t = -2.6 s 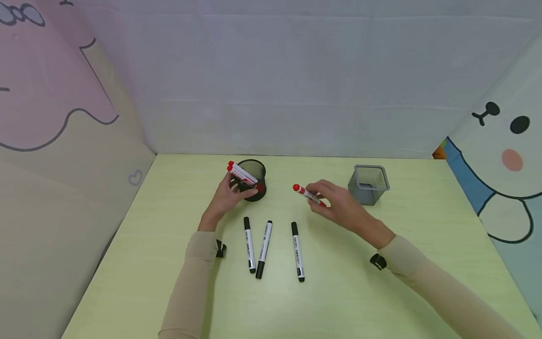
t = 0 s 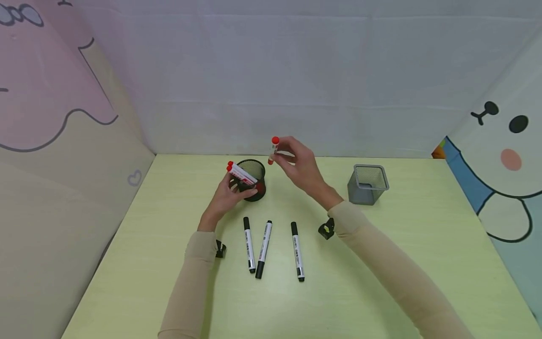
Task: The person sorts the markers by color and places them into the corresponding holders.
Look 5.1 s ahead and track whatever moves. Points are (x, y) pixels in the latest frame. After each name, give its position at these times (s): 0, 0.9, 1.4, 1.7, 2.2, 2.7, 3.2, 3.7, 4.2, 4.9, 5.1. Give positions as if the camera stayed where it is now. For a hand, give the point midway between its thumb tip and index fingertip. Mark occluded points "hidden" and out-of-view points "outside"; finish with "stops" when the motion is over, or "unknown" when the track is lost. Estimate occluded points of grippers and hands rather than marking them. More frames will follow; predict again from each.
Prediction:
red-capped white marker: (274, 151) (255, 153) (251, 161) (249, 164) (246, 164) (243, 170) stops
left hand: (247, 180) (247, 179) (247, 178) (247, 178) (247, 178) (246, 178) (247, 178) (247, 179) (243, 183) (239, 193) (240, 196)
right hand: (271, 153) (253, 154) (248, 163) (246, 166) (243, 165) (243, 168) (246, 168) (251, 169) (261, 171) (280, 176) (284, 179)

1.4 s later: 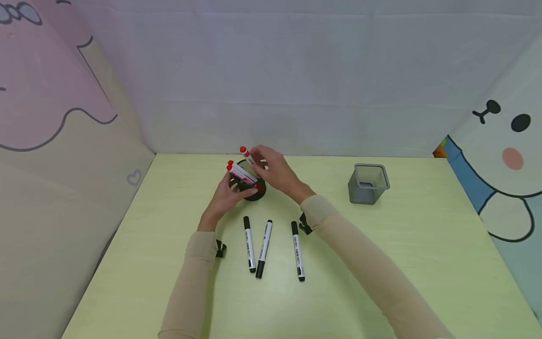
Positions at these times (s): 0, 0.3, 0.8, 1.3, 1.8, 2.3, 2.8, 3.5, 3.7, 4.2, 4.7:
red-capped white marker: (251, 160) (249, 164) (246, 164) (243, 169) stops
left hand: (247, 178) (247, 177) (247, 177) (246, 177) (247, 178) (247, 179) (243, 182) (239, 193) (240, 196) (247, 204) (254, 213)
right hand: (248, 162) (246, 165) (243, 164) (243, 168) (246, 168) (251, 169) (261, 170) (280, 176) (284, 179) (298, 187) (314, 195)

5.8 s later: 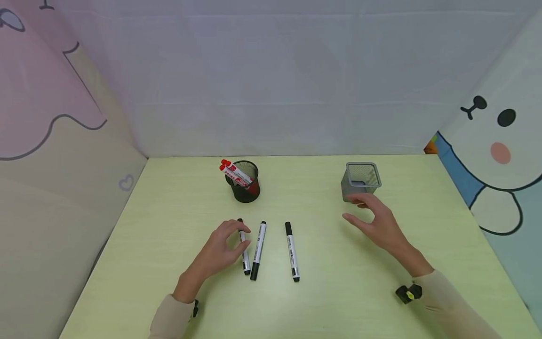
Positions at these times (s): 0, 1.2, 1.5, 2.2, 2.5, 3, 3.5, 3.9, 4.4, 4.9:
left hand: (248, 239) (241, 249) (242, 251) (243, 252) (242, 253) (240, 253) (239, 254) (238, 255) (238, 255) (243, 253)
right hand: (346, 208) (376, 194) (376, 189) (370, 183) (368, 181) (364, 181) stops

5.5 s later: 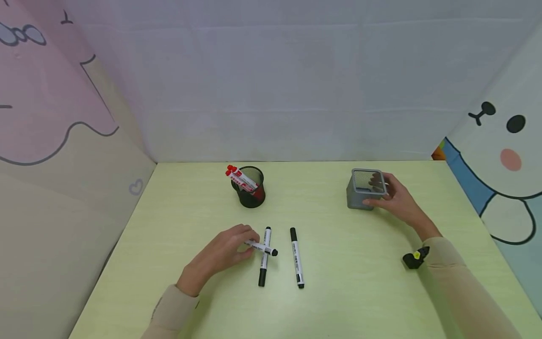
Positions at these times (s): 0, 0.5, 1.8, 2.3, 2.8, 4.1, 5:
black-capped white marker: (257, 246) (263, 236) (289, 216) (297, 208) (308, 201) (342, 182) (367, 176)
left hand: (254, 248) (261, 239) (285, 219) (295, 212) (307, 204) (340, 187) (364, 179)

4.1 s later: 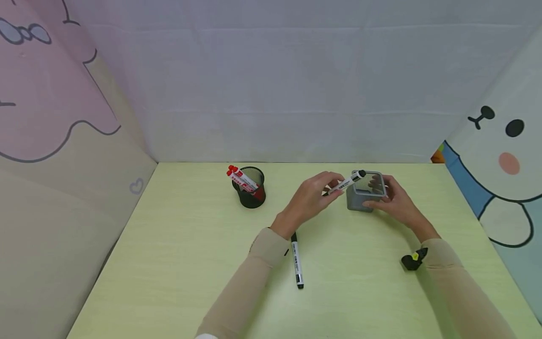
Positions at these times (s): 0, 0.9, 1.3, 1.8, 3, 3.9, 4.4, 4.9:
black-capped white marker: (344, 184) (368, 177) (376, 176) (383, 178) (386, 189) (378, 192) (375, 192) (370, 192)
left hand: (342, 188) (366, 180) (375, 179) (383, 181) (382, 191) (381, 193) (379, 191) (374, 189)

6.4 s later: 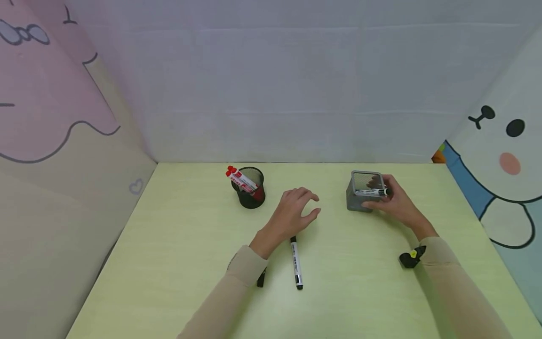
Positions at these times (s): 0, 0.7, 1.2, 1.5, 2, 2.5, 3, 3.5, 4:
black-capped white marker: (262, 277) (262, 277) (262, 277) (262, 277) (262, 277) (262, 277) (262, 277) (261, 256) (256, 252)
left hand: (317, 206) (297, 213) (285, 218) (278, 224) (273, 234) (269, 244) (265, 258) stops

